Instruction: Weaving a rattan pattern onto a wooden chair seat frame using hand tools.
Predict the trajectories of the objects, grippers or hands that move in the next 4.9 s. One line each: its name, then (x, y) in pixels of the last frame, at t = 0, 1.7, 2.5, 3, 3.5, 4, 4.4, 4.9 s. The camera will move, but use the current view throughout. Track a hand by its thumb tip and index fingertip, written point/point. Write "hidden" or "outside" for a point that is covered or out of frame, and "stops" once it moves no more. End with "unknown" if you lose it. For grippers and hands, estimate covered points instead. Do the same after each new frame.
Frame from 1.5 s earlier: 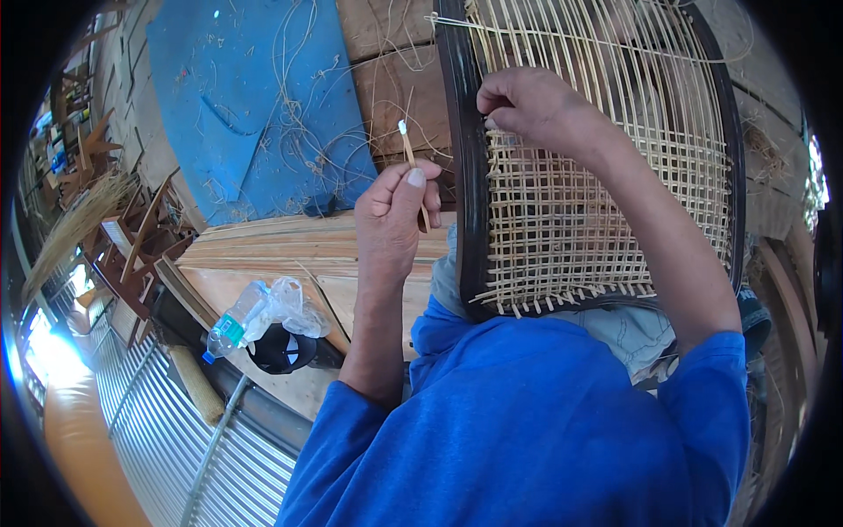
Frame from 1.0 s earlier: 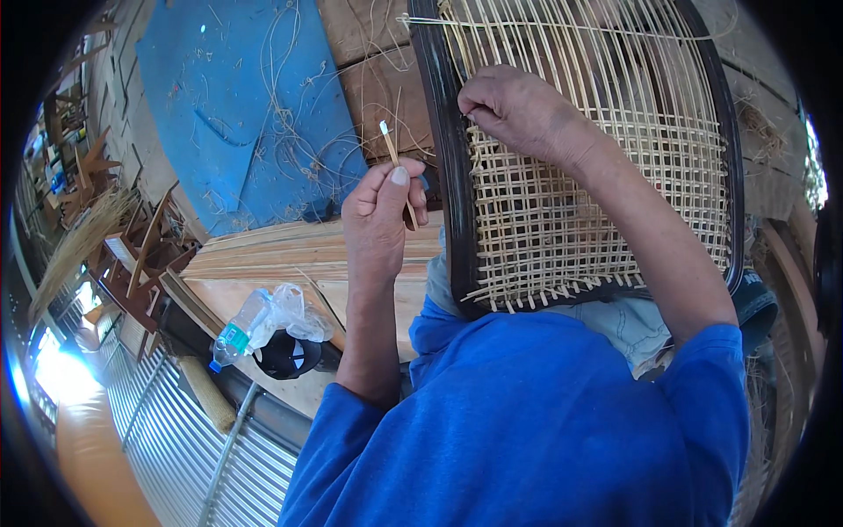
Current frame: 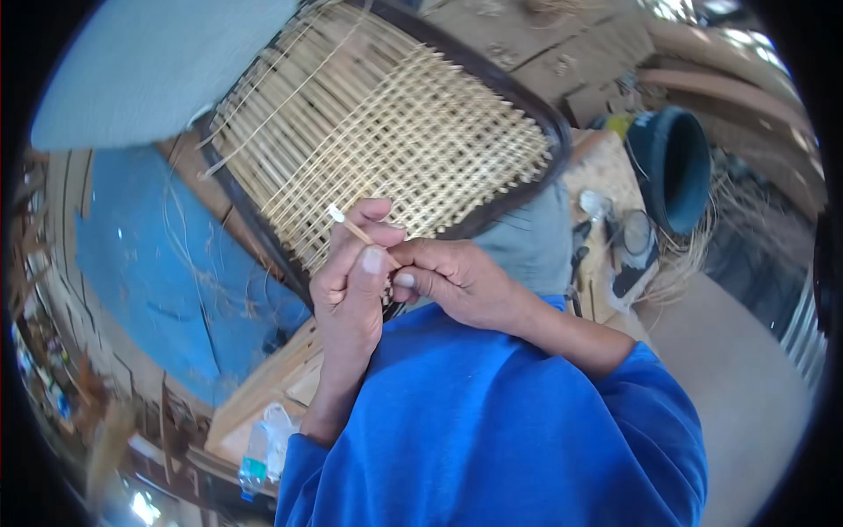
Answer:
short rattan strand: hidden (615, 233) (326, 135) (336, 128) (339, 162) (379, 166) (379, 174) (334, 172)
left hand: (380, 253)/(399, 229) (534, 281)/(530, 257) (254, 226)/(260, 223) (251, 213)/(256, 220) (262, 230)/(268, 222) (312, 282)/(320, 279) (307, 285)/(308, 278) (279, 291)/(283, 289)
right hand: (406, 275)/(383, 264) (596, 236)/(594, 226) (420, 47)/(425, 47) (447, 43)/(446, 46) (428, 101)/(427, 90) (428, 82)/(424, 87) (461, 64)/(453, 59) (470, 55)/(458, 41)

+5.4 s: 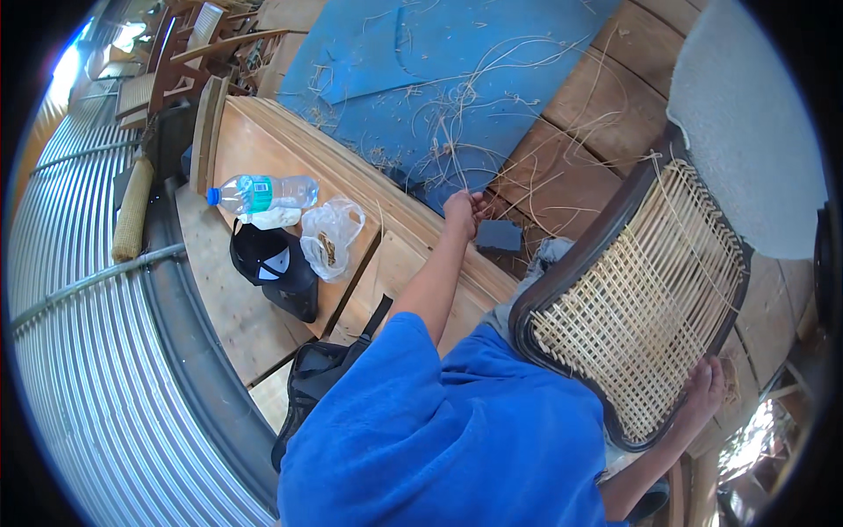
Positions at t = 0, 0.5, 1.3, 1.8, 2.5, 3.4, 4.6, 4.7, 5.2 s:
long rattan strand: hidden (513, 215) (515, 172) (723, 268) (656, 272) (645, 330) (659, 365) (654, 359) (650, 344)
left hand: (465, 190)/(471, 188) (483, 198)/(484, 205) (498, 88)/(500, 86) (693, 249)/(670, 239) (496, 104)/(477, 101) (409, 65)/(398, 62) (614, 312)/(602, 300) (610, 297)/(599, 288) (583, 260)/(573, 249)
right hand: (708, 366)/(710, 356) (705, 376)/(706, 369) (709, 372)/(707, 366) (755, 303)/(748, 285) (722, 417)/(726, 409) (692, 437)/(694, 431) (701, 404)/(695, 403) (694, 391)/(689, 390) (692, 397)/(693, 393)

